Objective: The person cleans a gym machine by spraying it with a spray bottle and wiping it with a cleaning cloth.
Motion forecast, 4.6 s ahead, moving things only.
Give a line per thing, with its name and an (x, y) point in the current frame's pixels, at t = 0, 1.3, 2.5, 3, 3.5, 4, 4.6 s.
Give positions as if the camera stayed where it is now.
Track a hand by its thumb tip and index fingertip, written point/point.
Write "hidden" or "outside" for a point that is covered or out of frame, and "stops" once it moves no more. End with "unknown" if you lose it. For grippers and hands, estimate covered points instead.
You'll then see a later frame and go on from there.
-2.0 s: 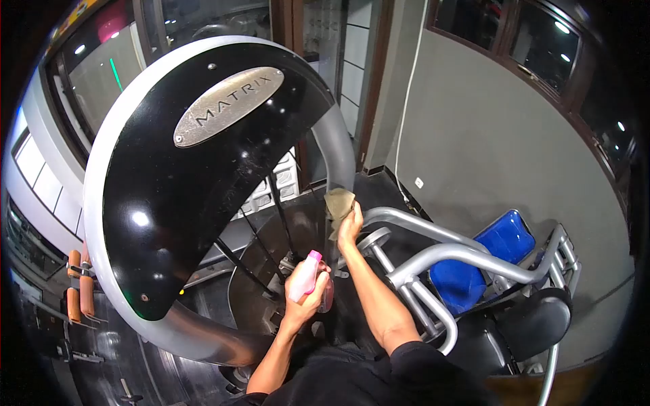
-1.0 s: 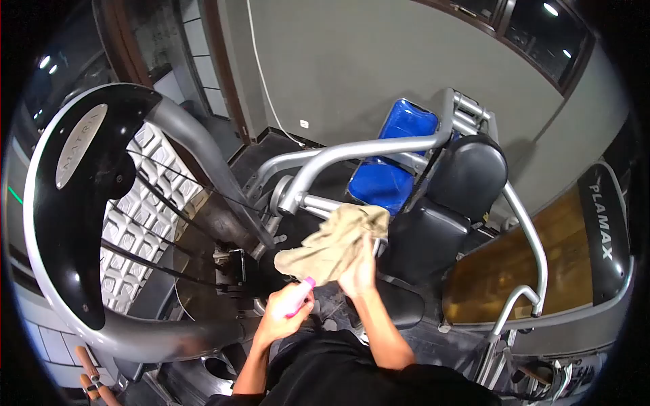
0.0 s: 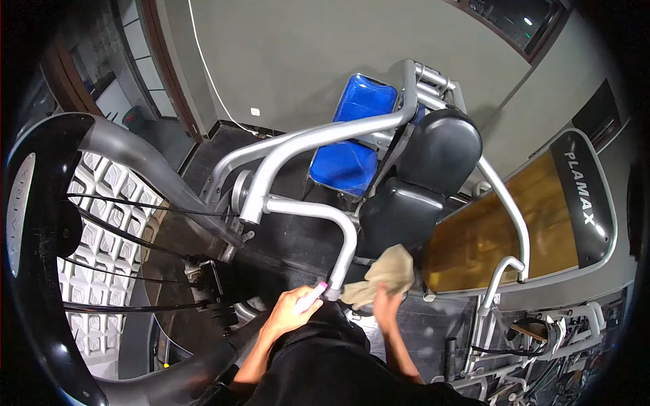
pink spray bottle: (311, 298) (293, 274) (267, 272) (260, 277) (266, 270) (276, 273) (267, 282)
beige cleaning cloth: (384, 276) (337, 278) (303, 208) (295, 203) (342, 216) (330, 292) (321, 299)
left hand: (321, 303)/(317, 297) (307, 276)/(303, 272) (282, 276)/(277, 269) (276, 280)/(272, 273) (281, 276)/(277, 271) (289, 279)/(286, 274) (282, 286)/(278, 280)
right hand: (378, 283)/(388, 271) (349, 278)/(343, 260) (304, 200)/(299, 188) (308, 203)/(299, 198) (357, 224)/(346, 208) (343, 303)/(344, 286) (341, 295)/(331, 291)

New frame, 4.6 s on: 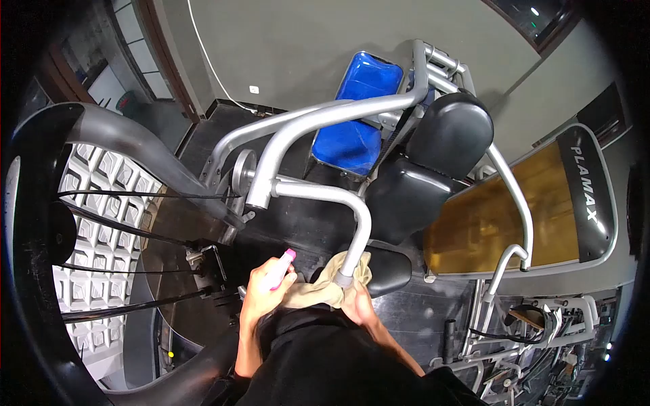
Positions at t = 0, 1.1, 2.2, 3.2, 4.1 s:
pink spray bottle: (278, 272) (308, 296) (384, 288) (391, 300) (368, 286)
beige cleaning cloth: (330, 284) (325, 260) (330, 252) (297, 207) (345, 240)
left hand: (294, 275)/(290, 270) (324, 301)/(327, 284) (331, 261)/(322, 241) (282, 199)/(276, 197) (354, 236)/(351, 221)
right hand: (351, 281)/(340, 276) (332, 280)/(338, 261) (370, 292)/(377, 279) (380, 300)/(389, 289) (360, 285)/(367, 257)

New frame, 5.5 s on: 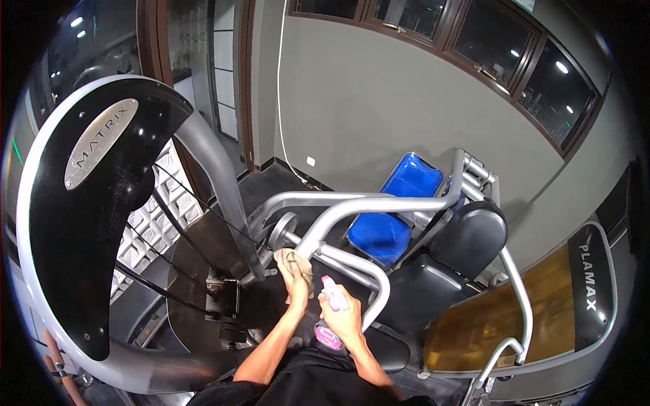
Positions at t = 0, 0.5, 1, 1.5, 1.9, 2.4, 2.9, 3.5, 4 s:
pink spray bottle: (332, 310) (330, 312) (335, 316) (354, 319) (358, 309) (363, 311) (371, 266) (362, 256) (362, 262)
beige cleaning cloth: (294, 264) (304, 252) (308, 272) (288, 258) (308, 243) (311, 233) (318, 223) (325, 211) (336, 233)
left hand: (293, 262)/(281, 251) (305, 231)/(306, 225) (291, 254)/(301, 245) (288, 260)/(288, 246) (313, 226)/(313, 215) (314, 238)/(313, 220) (319, 224)/(322, 213) (325, 212)/(327, 204) (330, 223)/(346, 230)
right hand: (322, 295)/(326, 294) (320, 300)/(323, 298) (325, 305)/(328, 302) (346, 306)/(347, 303) (345, 301)/(345, 288) (351, 304)/(350, 299) (362, 260)/(361, 256) (352, 250)/(354, 249) (356, 255)/(358, 254)

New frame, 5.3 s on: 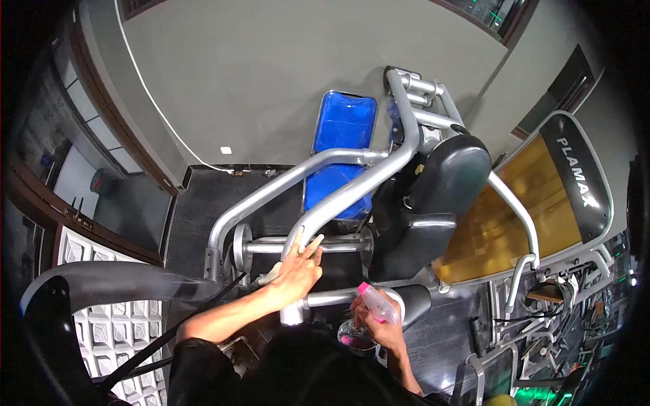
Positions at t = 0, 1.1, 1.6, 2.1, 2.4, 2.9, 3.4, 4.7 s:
pink spray bottle: (370, 314) (370, 311) (365, 315) (371, 311) (379, 304) (371, 298) (375, 295) (412, 251)
beige cleaning cloth: (290, 262) (305, 224) (282, 242) (299, 226) (284, 232) (324, 212) (322, 212) (330, 207)
left hand: (312, 277)/(312, 271) (298, 238)/(309, 216) (283, 241)/(281, 223) (302, 219)/(310, 222) (285, 229)/(294, 228) (315, 224)/(321, 190) (319, 215)/(317, 194) (332, 213)/(331, 185)
right hand: (358, 310)/(359, 306) (356, 308)/(357, 304) (352, 312)/(353, 307) (359, 307)/(359, 303) (368, 300)/(368, 298) (357, 294)/(357, 290) (362, 291)/(363, 287) (402, 242)/(406, 241)

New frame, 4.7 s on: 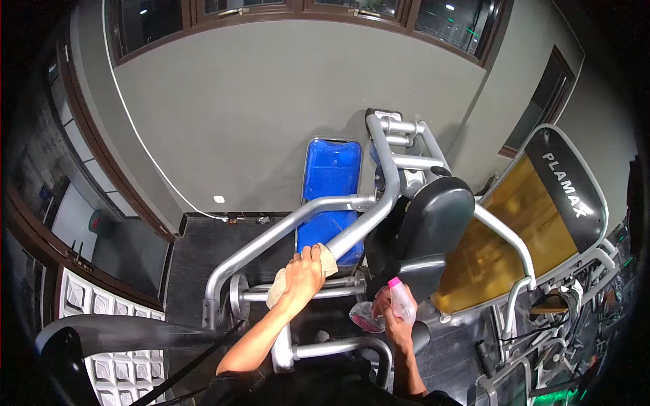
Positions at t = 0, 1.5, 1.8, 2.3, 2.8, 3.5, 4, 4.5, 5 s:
pink spray bottle: (390, 307) (366, 306) (375, 298) (383, 289) (391, 291) (395, 283) (400, 280) (395, 275) (394, 280)
beige cleaning cloth: (313, 266) (331, 250) (336, 247) (352, 235) (353, 232) (332, 241) (362, 216) (312, 259) (369, 217)
left hand: (316, 271)/(312, 245) (330, 255)/(327, 238) (333, 253)/(333, 233) (346, 242)/(345, 223) (363, 226)/(369, 207) (330, 242)/(330, 243) (367, 211)/(373, 223) (315, 261)/(320, 267) (372, 226)/(387, 210)
right hand: (380, 299)/(384, 298) (353, 306)/(355, 299) (363, 296)/(365, 292) (373, 290)/(375, 282) (381, 291)/(381, 284) (386, 285)/(387, 275) (392, 278)/(394, 272) (388, 273)/(389, 267) (386, 278)/(388, 271)

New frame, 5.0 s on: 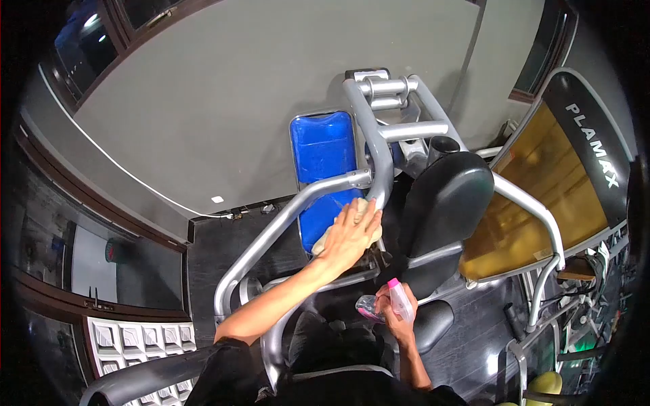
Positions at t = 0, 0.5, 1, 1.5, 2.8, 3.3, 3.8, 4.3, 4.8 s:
pink spray bottle: (391, 302) (386, 302) (387, 303) (380, 309) (369, 295) (348, 276) (361, 238) (365, 227) (352, 240)
beige cleaning cloth: (354, 223) (334, 242) (306, 267) (330, 270) (388, 253) (414, 244) (441, 250) (440, 248) (381, 199)
left hand: (360, 233)/(376, 210) (352, 265)/(361, 248) (304, 308)/(309, 296) (330, 273)/(338, 245) (381, 307)/(367, 257) (367, 272)/(359, 244) (376, 231)/(372, 211) (380, 209)/(374, 200) (361, 227)/(356, 210)
right hand: (382, 299)/(383, 292) (378, 300)/(379, 292) (377, 299)/(378, 294) (366, 308)/(368, 300) (350, 304)/(371, 266) (409, 267)/(412, 245) (436, 264)/(445, 245) (431, 261)/(433, 251) (373, 215)/(376, 208)

